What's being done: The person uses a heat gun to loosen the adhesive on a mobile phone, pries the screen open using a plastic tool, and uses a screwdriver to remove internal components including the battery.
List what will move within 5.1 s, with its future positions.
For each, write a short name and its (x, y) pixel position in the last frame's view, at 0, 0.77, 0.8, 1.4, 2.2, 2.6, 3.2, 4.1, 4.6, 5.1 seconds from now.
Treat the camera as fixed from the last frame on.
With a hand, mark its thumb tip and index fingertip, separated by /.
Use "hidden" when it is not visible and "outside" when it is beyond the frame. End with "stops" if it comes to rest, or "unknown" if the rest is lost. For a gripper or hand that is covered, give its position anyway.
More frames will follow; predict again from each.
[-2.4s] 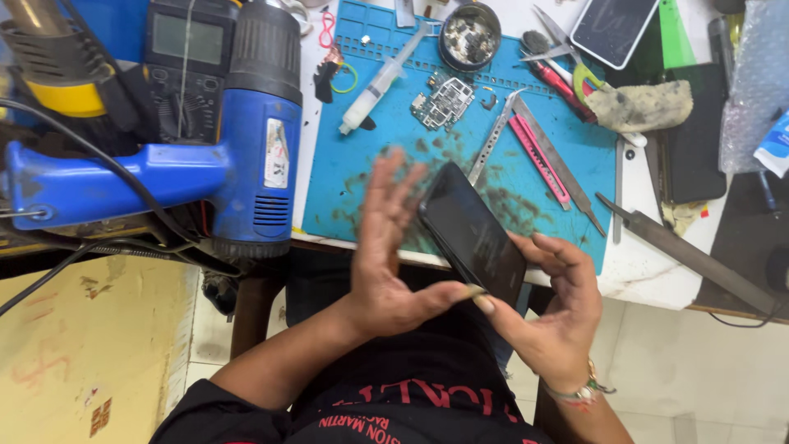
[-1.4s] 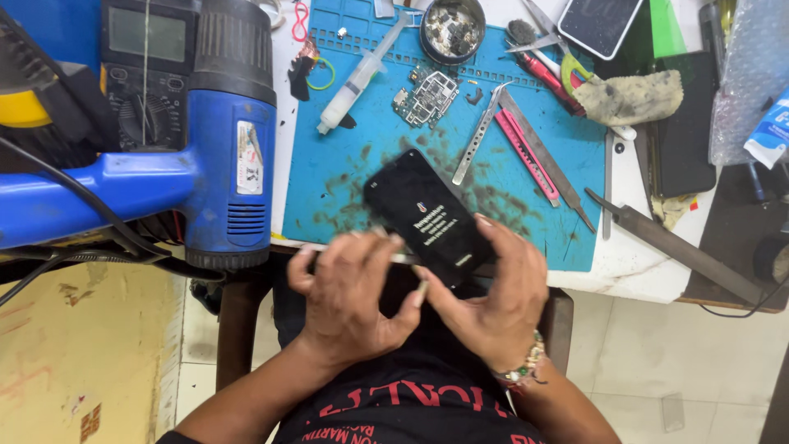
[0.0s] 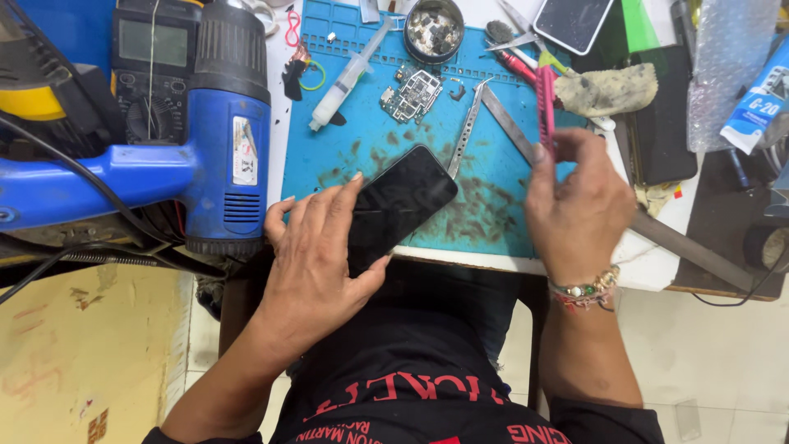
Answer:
black smartphone: (388, 210) (423, 221) (423, 221) (424, 213) (427, 214) (427, 213) (427, 212) (432, 209) stops
pink utility knife: (545, 111) (503, 97) (505, 97) (553, 217) (534, 211) (528, 214) (548, 218) (520, 236) stops
left hand: (384, 263)/(354, 176) (394, 268)/(399, 186) (394, 268)/(400, 186) (400, 260)/(380, 189) (401, 259)/(379, 193) (403, 257)/(379, 193) (407, 258)/(384, 190) (406, 261)/(390, 186) stops
right hand: (539, 151)/(550, 142) (492, 137)/(525, 123) (493, 138)/(526, 123) (511, 199)/(514, 183) (492, 197)/(498, 180) (490, 197)/(495, 181) (512, 194)/(518, 180) (469, 235)/(515, 179) stops

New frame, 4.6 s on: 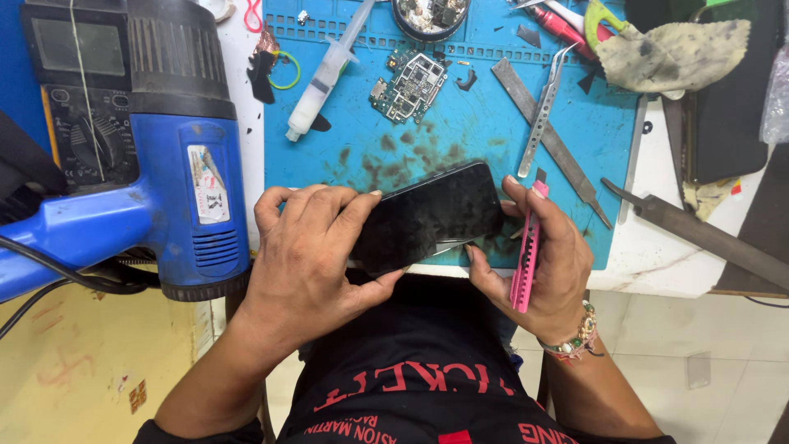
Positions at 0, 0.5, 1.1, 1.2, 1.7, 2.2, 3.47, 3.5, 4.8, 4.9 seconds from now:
black smartphone: (427, 218) (427, 215) (426, 219) (425, 219) (424, 224) (428, 228) (417, 241) (416, 241) (417, 265) (416, 261)
pink utility knife: (529, 247) (532, 247) (601, 225) (633, 196) (647, 131) stops
blue heat gun: (185, 175) (185, 175) (185, 175) (185, 175) (185, 175) (185, 175) (185, 171) (183, 168) outside outside
left hand: (397, 277)/(373, 195) (398, 275)/(372, 193) (395, 277)/(376, 186) (394, 280)/(373, 181) (387, 279)/(352, 191) (386, 274)/(353, 226) (382, 286)/(345, 227) (383, 286)/(345, 228) (379, 296)/(345, 245) (380, 295)/(343, 244)
right hand: (471, 248)/(530, 188) (471, 246)/(530, 185) (530, 215)/(627, 170) (548, 201)/(669, 158) (437, 309)/(470, 233) (113, 308)/(101, 284) outside/(3, 263) outside/(11, 263) (735, 416)/outside outside

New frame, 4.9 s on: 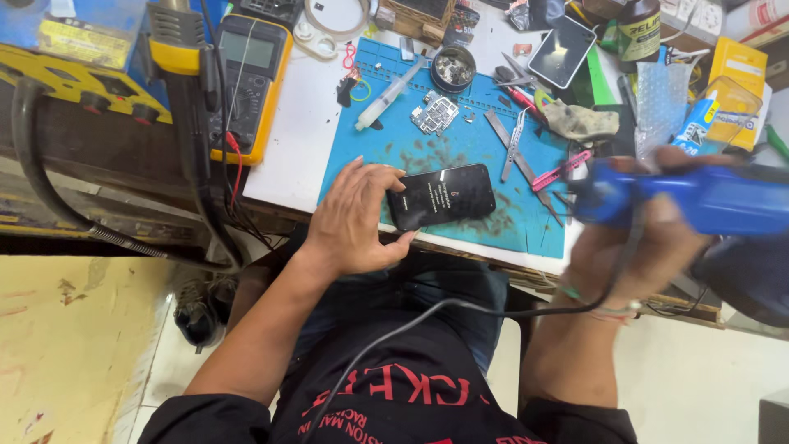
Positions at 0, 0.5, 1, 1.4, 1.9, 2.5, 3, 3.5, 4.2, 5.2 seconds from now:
blue heat gun: (755, 222) (734, 277) (637, 177) (622, 167) (622, 166) (628, 204) (610, 154) (622, 160) (638, 239) (626, 147)
left hand: (409, 233)/(398, 176) (409, 233)/(402, 185) (411, 234)/(394, 196) (413, 233)/(393, 196) (412, 232)/(394, 197) (411, 231)/(395, 196) (411, 235)/(396, 194) (418, 234)/(399, 187) (415, 226)/(400, 177) (417, 229)/(404, 188)
right hand: (657, 204)/(702, 165) (712, 252)/(723, 240) (622, 243)/(617, 205) (624, 237)/(621, 194) (630, 233)/(616, 190) (638, 271)/(627, 228) (621, 231)/(620, 202) (632, 232)/(624, 185) (634, 306)/(635, 275) (633, 244)/(630, 207)

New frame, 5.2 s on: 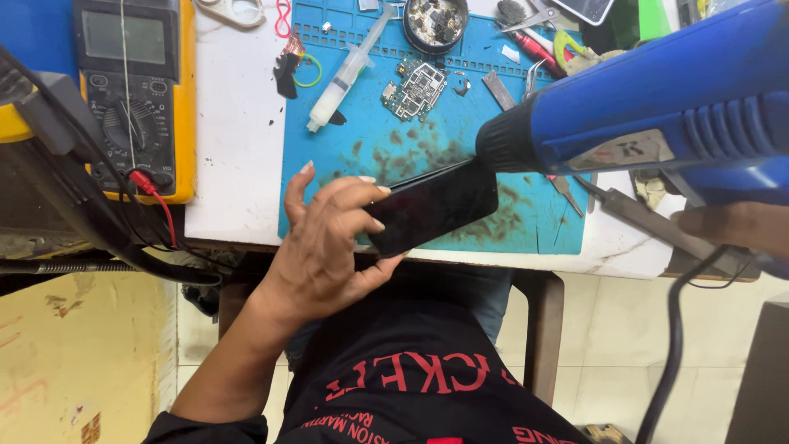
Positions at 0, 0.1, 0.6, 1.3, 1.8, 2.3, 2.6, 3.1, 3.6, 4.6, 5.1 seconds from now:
black smartphone: (428, 206) (429, 210) (433, 212) (434, 207) (435, 205) (437, 209) (432, 214) hidden hidden (448, 204) (484, 207)
blue heat gun: (672, 101) (676, 104) (679, 116) (690, 202) (684, 264) (768, 253) (722, 172) (237, 131) (216, 111) (217, 170) (217, 170)
curved metal tweezers: (530, 80) (530, 80) (530, 80) (530, 80) (530, 80) (530, 80) (530, 80) (530, 80) (530, 80) (530, 80) (537, 129)
left hand: (398, 252)/(371, 222) (399, 255)/(376, 235) (397, 251)/(386, 251) (400, 253)/(369, 193) (397, 253)/(367, 191) (398, 256)/(369, 191) (398, 252)/(368, 187) (393, 245)/(379, 192) (393, 241)/(385, 225) (433, 251)/(385, 198) (471, 284)/(435, 221)
right hand: (667, 240)/(669, 187) (670, 243)/(671, 191) (663, 240)/(670, 186) (664, 305)/(669, 272) (632, 342)/(643, 300) (662, 355)/(722, 284) (629, 252)/(670, 193) (249, 130)/(237, 96) (188, 264)/(184, 226) outside (48, 350)/(2, 227)

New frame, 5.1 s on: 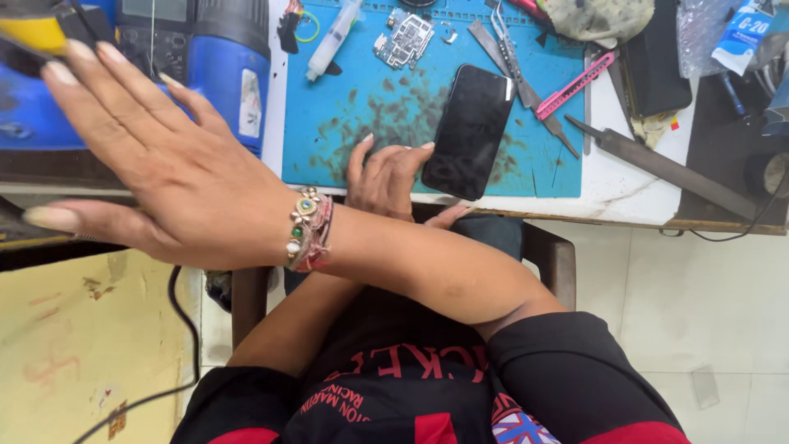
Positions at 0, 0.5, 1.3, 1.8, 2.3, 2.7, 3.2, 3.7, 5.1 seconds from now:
left hand: (464, 212)/(426, 146) (375, 177)/(355, 145) (428, 165)/(433, 65) (425, 168)/(433, 76) (432, 180)/(399, 123) (440, 201)/(425, 180) (444, 199)/(422, 172) (438, 183)/(419, 159) (424, 105)/(411, 86)
right hand: (97, 227)/(71, 101) (416, 176)/(497, 112) (491, 181)/(515, 117) (506, 171)/(517, 111) (505, 167)/(521, 118) (505, 165)/(517, 121) (506, 161)/(516, 120) (535, 117)/(520, 101) (530, 75)/(527, 63)

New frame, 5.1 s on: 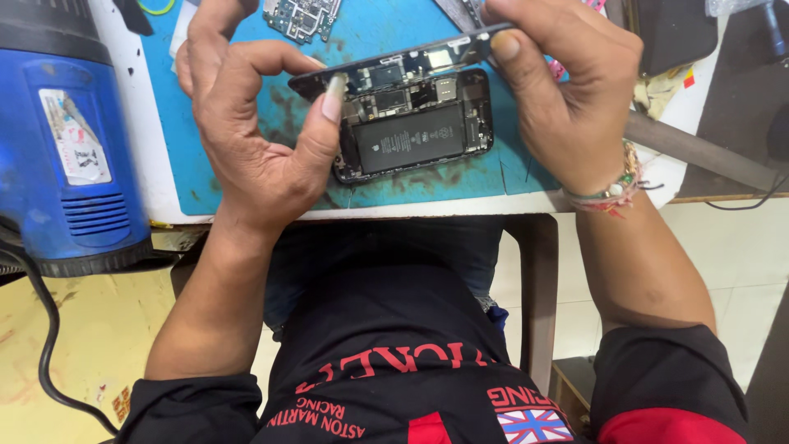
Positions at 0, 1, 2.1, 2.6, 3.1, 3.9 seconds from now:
black smartphone: (409, 123) (405, 115) (403, 104) (401, 106) (411, 107) (406, 114)
red screwdriver: hidden hidden outside outside outside (635, 28)
left hand: (340, 100)/(313, 73) (324, 77)/(295, 54) (322, 73)/(285, 47) (353, 103)/(333, 89) (383, 129)/(364, 114) (409, 151)/(389, 126)
right hand: (500, 38)/(498, 14) (483, 129)/(515, 90) outside outside outside (589, 25)/(603, 21)

